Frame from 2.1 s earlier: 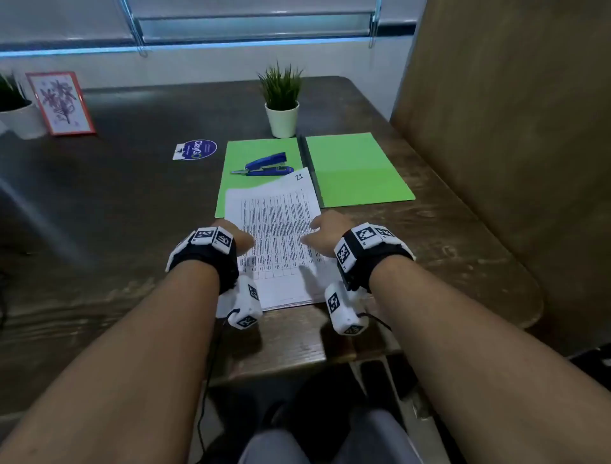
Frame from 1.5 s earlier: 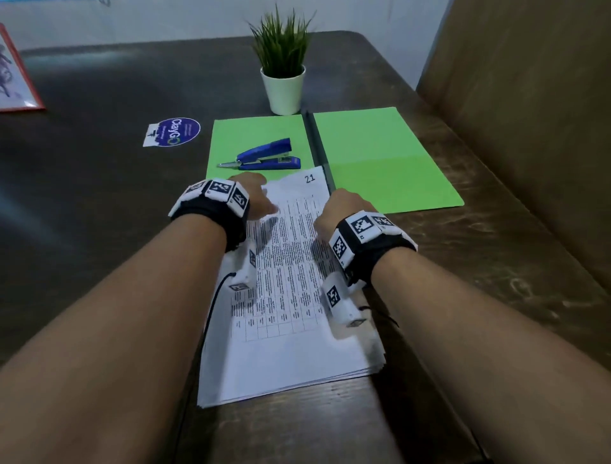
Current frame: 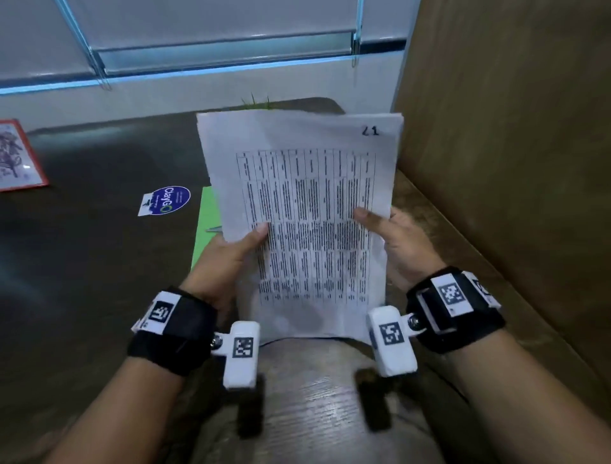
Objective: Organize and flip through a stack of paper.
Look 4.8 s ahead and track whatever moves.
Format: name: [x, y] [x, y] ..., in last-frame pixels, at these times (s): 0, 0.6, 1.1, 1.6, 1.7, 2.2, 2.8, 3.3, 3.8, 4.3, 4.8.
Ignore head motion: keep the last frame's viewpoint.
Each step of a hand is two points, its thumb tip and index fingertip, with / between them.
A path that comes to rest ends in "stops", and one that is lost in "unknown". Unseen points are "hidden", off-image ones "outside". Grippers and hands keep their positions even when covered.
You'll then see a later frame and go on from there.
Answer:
stack of printed paper sheets: [305, 228] [307, 241] [334, 351] [350, 385] [349, 384] [357, 388] [360, 387] [370, 392] [370, 398] [362, 405] [359, 402]
left hand: [268, 230]/[271, 220] [274, 277]/[279, 265] [274, 271]/[241, 236] [322, 280]/[331, 275] [320, 286]/[339, 275] [318, 299]/[331, 274] [322, 301]/[338, 275] [330, 304]/[348, 282] [326, 311]/[344, 287] [324, 313]/[339, 290] [313, 315]/[331, 293]
right hand: [352, 214]/[347, 203] [356, 256]/[351, 261] [364, 311]/[355, 300] [368, 320]/[361, 298] [367, 313]/[360, 292] [368, 315]/[364, 285] [377, 301]/[375, 279] [390, 315]/[383, 289] [389, 327]/[386, 294] [382, 329]/[380, 296] [372, 325]/[371, 289]

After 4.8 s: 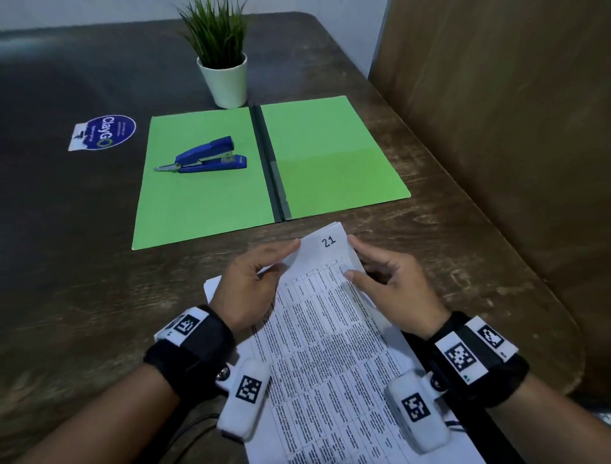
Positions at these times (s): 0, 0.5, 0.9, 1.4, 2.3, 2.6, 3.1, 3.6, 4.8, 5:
stack of printed paper sheets: [330, 356] [326, 352] [321, 347] [309, 350] [301, 352] stops
left hand: [282, 265]/[302, 240] [285, 265]/[300, 238] [290, 264]/[303, 246] [287, 259]/[284, 262] [276, 256]/[289, 254] [278, 266]/[285, 252] [277, 270]/[281, 263] [274, 267]/[276, 265] [280, 266]/[286, 267] [273, 254]/[285, 256]
right hand: [348, 275]/[348, 236] [343, 252]/[350, 261] [351, 251]/[348, 232] [337, 244]/[327, 253] [331, 251]/[338, 266] [334, 250]/[333, 248] [328, 254]/[327, 257] [326, 257]/[325, 262] [335, 233]/[333, 254] [328, 255]/[333, 247]

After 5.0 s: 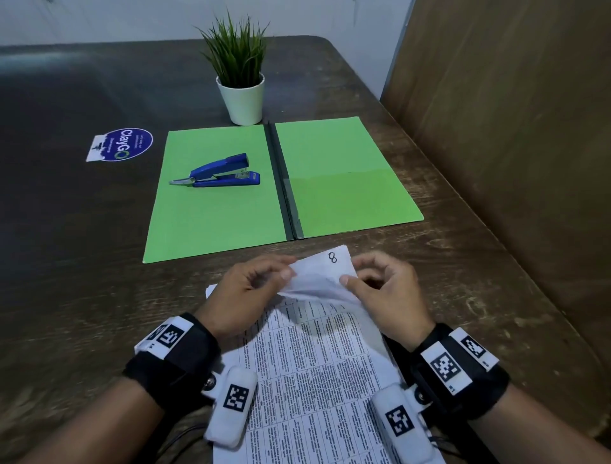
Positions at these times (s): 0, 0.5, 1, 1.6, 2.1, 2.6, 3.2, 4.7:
left hand: [286, 274]/[297, 277] [293, 284]/[295, 288] [296, 291]/[298, 257] [295, 287]/[298, 292] [291, 296]/[301, 261] [291, 296]/[300, 262] [287, 270]/[304, 272] [295, 287]/[300, 264]
right hand: [341, 277]/[347, 269] [343, 274]/[354, 273] [342, 274]/[351, 298] [346, 272]/[352, 292] [347, 274]/[340, 256] [351, 272]/[345, 266] [334, 278]/[340, 267] [341, 268]/[336, 250]

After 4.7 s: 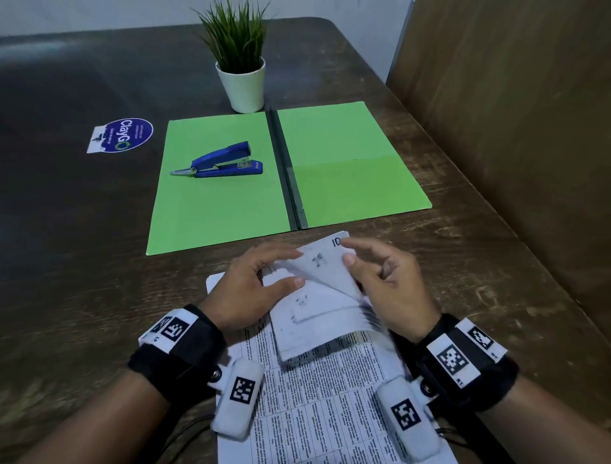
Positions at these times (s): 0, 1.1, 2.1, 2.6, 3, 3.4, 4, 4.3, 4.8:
left hand: [300, 278]/[305, 254] [299, 276]/[302, 266] [300, 280]/[300, 258] [302, 279]/[304, 249] [294, 270]/[301, 270] [303, 280]/[293, 278] [301, 279]/[302, 271] [299, 277]/[300, 275] [289, 253]/[304, 258]
right hand: [346, 258]/[341, 239] [340, 266]/[347, 255] [345, 262]/[355, 262] [346, 262]/[346, 269] [349, 251]/[344, 248] [342, 268]/[355, 266] [343, 265]/[345, 262] [344, 265]/[345, 252] [334, 269]/[343, 299]

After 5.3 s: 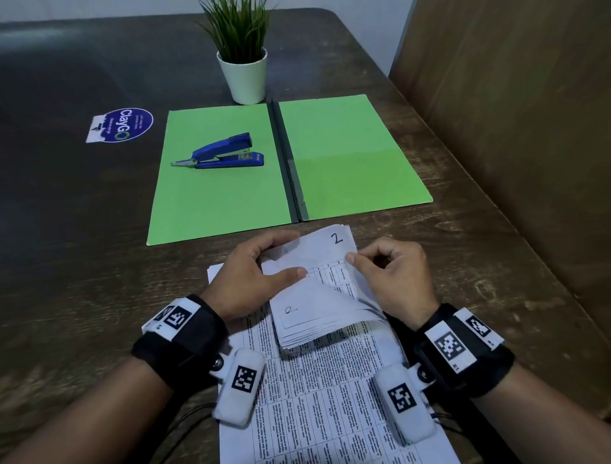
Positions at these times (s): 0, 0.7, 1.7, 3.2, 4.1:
left hand: [306, 271]/[300, 238] [300, 270]/[299, 235] [300, 271]/[302, 267] [300, 270]/[299, 237] [291, 278]/[294, 270]
right hand: [348, 256]/[356, 264] [352, 255]/[348, 253] [348, 256]/[351, 265] [346, 256]/[349, 271] [350, 254]/[356, 267]

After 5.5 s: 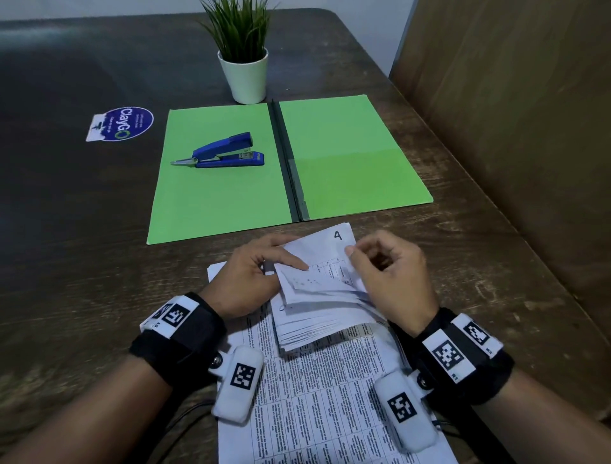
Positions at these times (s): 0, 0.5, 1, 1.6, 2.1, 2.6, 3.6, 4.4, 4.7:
left hand: [293, 279]/[308, 264] [289, 279]/[307, 265] [290, 277]/[307, 260] [296, 283]/[307, 267] [296, 274]/[305, 262] [299, 274]/[303, 261] [281, 286]/[297, 273] [305, 273]/[296, 240] [291, 281]/[300, 270]
right hand: [348, 250]/[353, 258] [350, 251]/[355, 261] [355, 251]/[350, 249] [350, 253]/[354, 246] [347, 253]/[356, 266] [353, 253]/[346, 248] [347, 254]/[355, 265] [351, 242]/[347, 270] [346, 254]/[356, 248]

